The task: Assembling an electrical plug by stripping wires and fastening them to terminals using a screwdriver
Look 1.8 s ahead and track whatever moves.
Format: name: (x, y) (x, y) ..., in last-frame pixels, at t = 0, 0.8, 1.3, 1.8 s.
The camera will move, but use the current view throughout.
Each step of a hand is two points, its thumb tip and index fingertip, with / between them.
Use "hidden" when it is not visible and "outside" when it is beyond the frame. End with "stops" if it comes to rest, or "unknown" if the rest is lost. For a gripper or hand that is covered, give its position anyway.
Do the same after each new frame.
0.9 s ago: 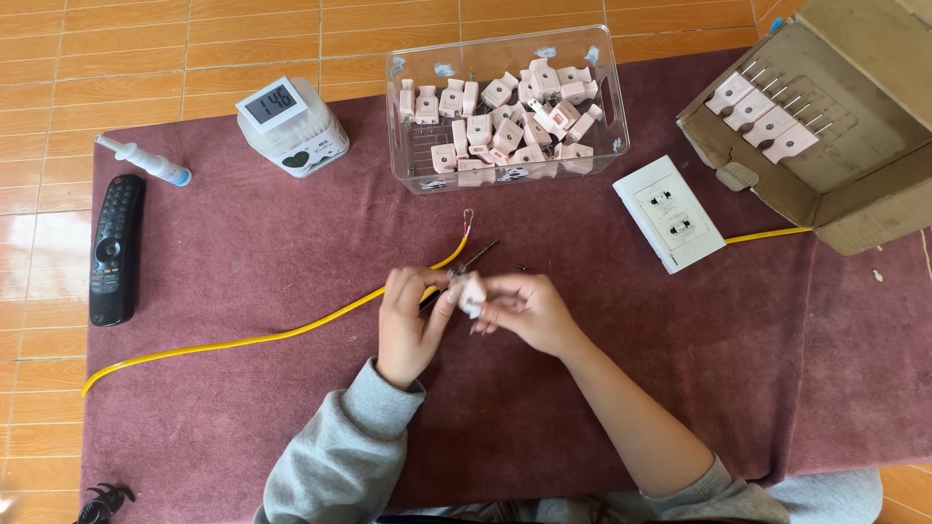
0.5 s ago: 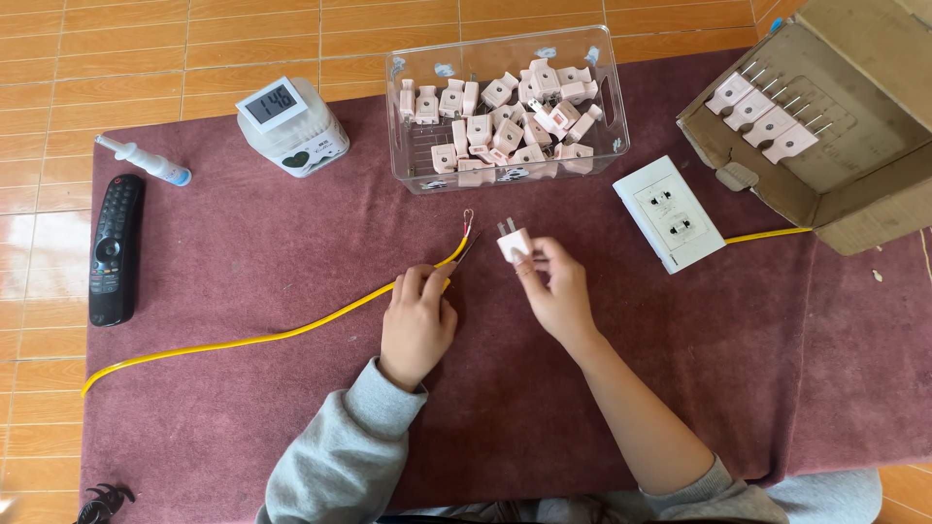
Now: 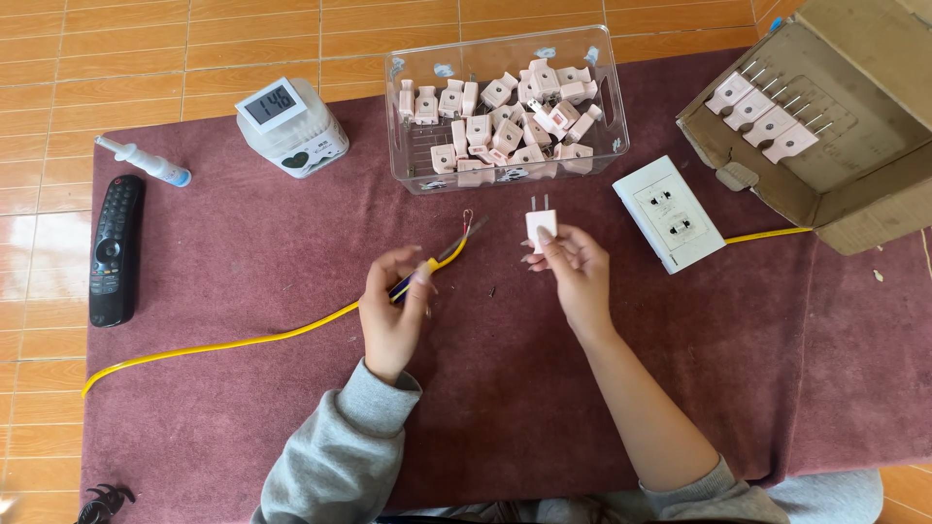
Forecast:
pale pink electrical plug: (542, 227) (535, 233) (501, 260) (514, 242)
yellow and blue screwdriver: (430, 266) (446, 307) (434, 291) (414, 281)
small metal screw: (492, 291) (492, 291) (501, 259) (487, 249)
left hand: (425, 271)/(417, 253) (455, 311)/(451, 299) (432, 296)/(431, 285) (403, 285)/(406, 275)
right hand: (542, 235)/(541, 230) (526, 245)/(532, 237) (501, 275)/(502, 264) (528, 247)/(510, 242)

